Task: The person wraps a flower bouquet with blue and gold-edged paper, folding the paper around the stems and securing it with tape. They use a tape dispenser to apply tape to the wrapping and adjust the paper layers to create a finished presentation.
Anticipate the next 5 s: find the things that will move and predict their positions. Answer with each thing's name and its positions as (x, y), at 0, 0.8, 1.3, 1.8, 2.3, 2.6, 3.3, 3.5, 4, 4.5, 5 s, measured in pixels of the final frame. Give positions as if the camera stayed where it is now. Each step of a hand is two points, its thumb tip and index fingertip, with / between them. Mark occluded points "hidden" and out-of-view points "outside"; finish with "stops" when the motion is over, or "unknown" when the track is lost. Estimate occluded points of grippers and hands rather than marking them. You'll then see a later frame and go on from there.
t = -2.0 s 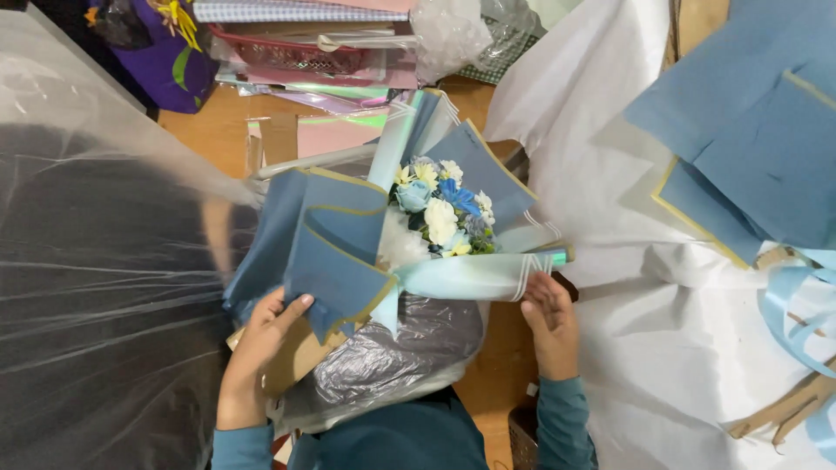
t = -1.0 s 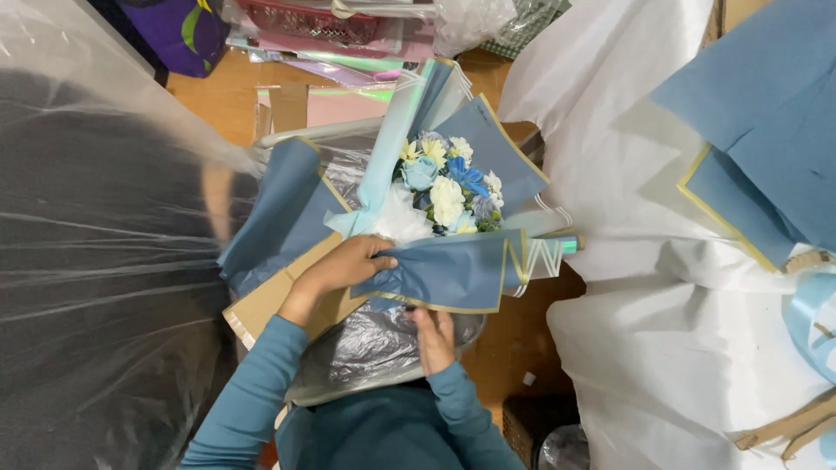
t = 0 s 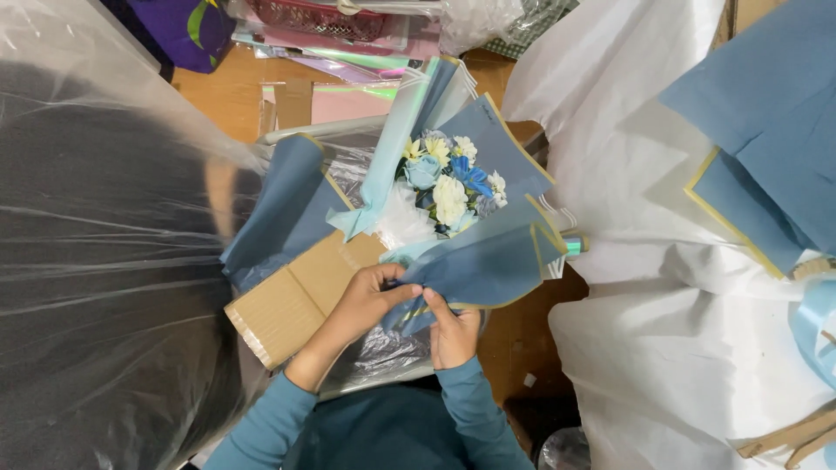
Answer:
folded blue gold-edged wrapping paper: (483, 264) (488, 260) (458, 268) (456, 268) (456, 277) (455, 275) (458, 275) (459, 275) (457, 277) (454, 275) (452, 265)
left hand: (422, 289)/(414, 288) (431, 287)/(424, 291) (396, 275)/(392, 269) (394, 265)/(393, 254) (395, 261)/(394, 250) (395, 259)/(385, 250) (398, 255)/(391, 258) (400, 254)/(392, 259) (398, 257)/(398, 260) (395, 257)/(398, 254) (395, 255)/(397, 252)
right hand: (425, 291)/(442, 271) (425, 293)/(435, 271) (527, 298)/(548, 286) (408, 307)/(414, 295) (401, 278)/(404, 284) (403, 277)/(407, 277) (404, 278)/(408, 280) (406, 279)/(407, 282) (405, 275)/(409, 278) (404, 280)/(407, 281) (403, 277)/(403, 291)

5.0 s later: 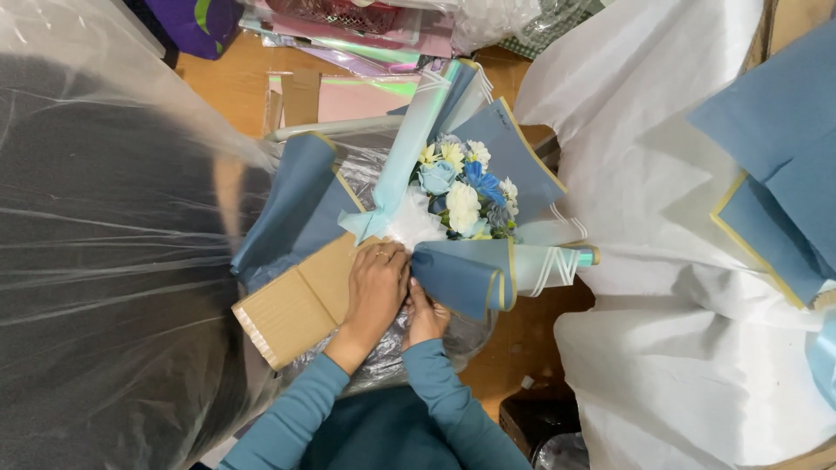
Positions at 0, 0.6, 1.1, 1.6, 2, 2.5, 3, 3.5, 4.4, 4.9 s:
left hand: (406, 263)/(408, 260) (410, 267)/(409, 262) (404, 271)/(409, 262) (405, 270)/(408, 257) (396, 271)/(409, 256) (401, 265)/(413, 253) (403, 267)/(413, 258) (398, 266)/(411, 255) (403, 262)/(410, 257) (411, 285)/(411, 262)
right hand: (411, 283)/(410, 296) (407, 271)/(415, 266) (408, 271)/(419, 263) (498, 339)/(496, 347) (486, 330)/(508, 295) (471, 310)/(489, 280) (449, 258)/(444, 256) (487, 259)/(493, 287) (503, 243)/(494, 264) (506, 244)/(497, 264)

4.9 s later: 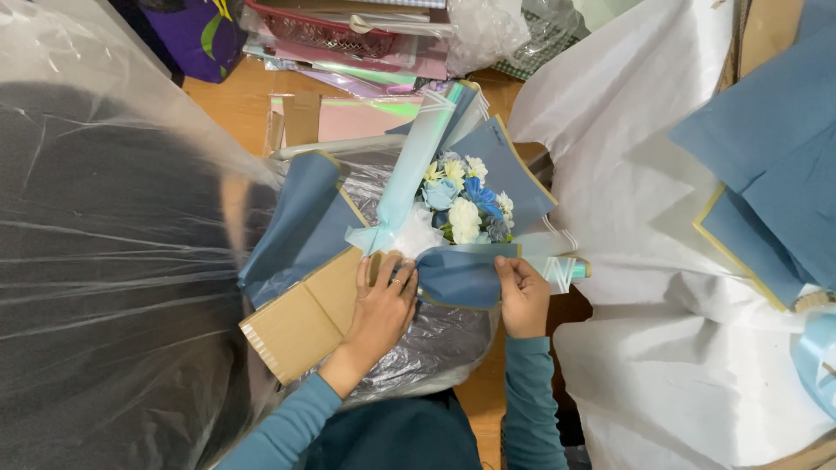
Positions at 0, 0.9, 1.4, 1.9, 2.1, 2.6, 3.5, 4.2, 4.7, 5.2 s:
left hand: (414, 295)/(414, 273) (413, 275)/(414, 273) stops
right hand: (505, 254)/(496, 274) (495, 261)/(488, 280) (477, 303)/(479, 290) (496, 270)/(487, 284) (497, 258)/(491, 271) (523, 285)/(516, 289) (530, 267)/(524, 270) (531, 268)/(528, 266) (491, 307)/(510, 277) (456, 274)/(462, 258)

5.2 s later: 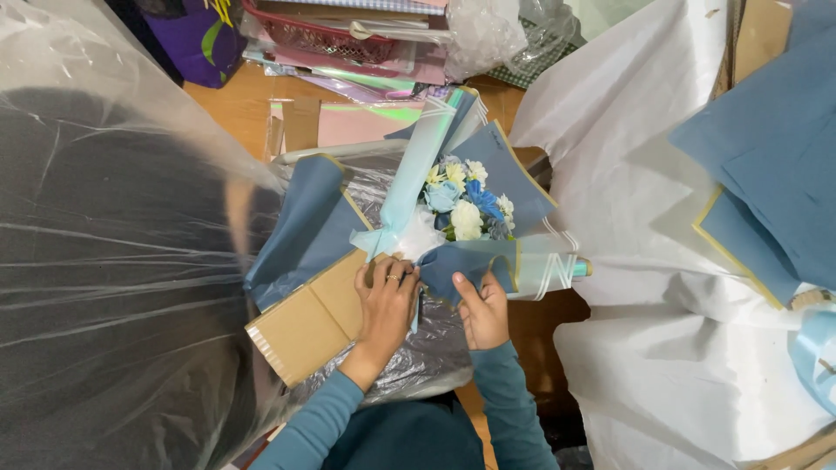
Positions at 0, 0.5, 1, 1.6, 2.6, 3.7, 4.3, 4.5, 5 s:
green tape dispenser: hidden hidden hidden outside outside outside outside outside (826, 393)
right hand: (460, 277)/(466, 260) (467, 276)/(465, 275) (499, 263)/(496, 267) (797, 399)/(784, 381) outside outside outside outside outside

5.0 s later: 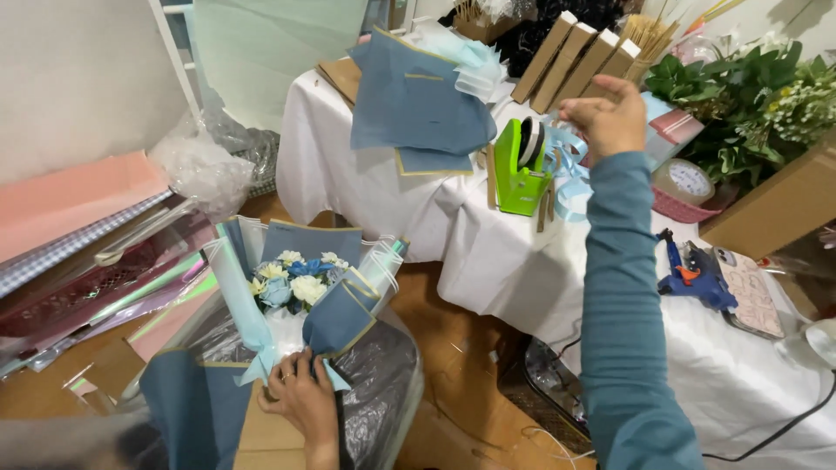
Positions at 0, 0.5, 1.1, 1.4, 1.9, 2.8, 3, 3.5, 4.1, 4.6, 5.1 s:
strip of clear tape: (554, 124) (537, 201) (534, 194) (523, 231) (326, 381) (331, 384) (332, 384) (349, 395) (339, 380) (295, 367) (307, 370)
left hand: (316, 359)/(310, 355) (317, 360)/(310, 356) (314, 358)/(308, 353) (312, 358)/(305, 353) (313, 367)/(306, 361) (313, 368)/(306, 361) (312, 368)/(306, 363) (311, 369)/(305, 362) (311, 368)/(303, 362) (317, 373)/(295, 370) (314, 370)/(287, 360)
right hand: (571, 109)/(594, 81) (535, 217)/(539, 217) (533, 200)/(537, 212) (527, 231)/(526, 239) (329, 382)/(332, 390) (330, 391)/(343, 397) (335, 392)/(355, 396) (363, 396)/(362, 393) (355, 376)/(355, 372) (306, 360)/(292, 357) (328, 366)/(317, 367)

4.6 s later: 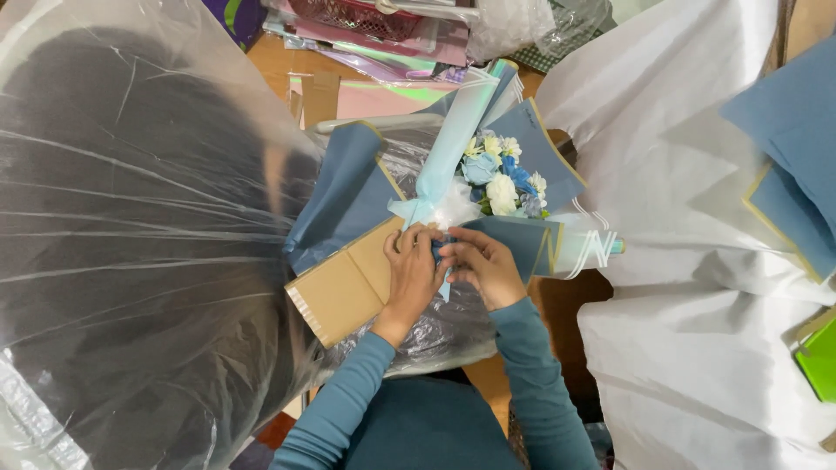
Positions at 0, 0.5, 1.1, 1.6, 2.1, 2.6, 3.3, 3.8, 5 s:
strip of clear tape: (441, 240) (446, 251) (449, 253) (448, 255) (449, 255) (452, 256) (449, 265) stops
right hand: (458, 248)/(449, 232) (464, 269)/(453, 258) (464, 268)/(457, 264) (463, 265)/(457, 265) (463, 266)/(458, 265) (467, 270)/(461, 266) (449, 293)/(451, 273) (451, 294)/(453, 277) (456, 290)/(456, 279)

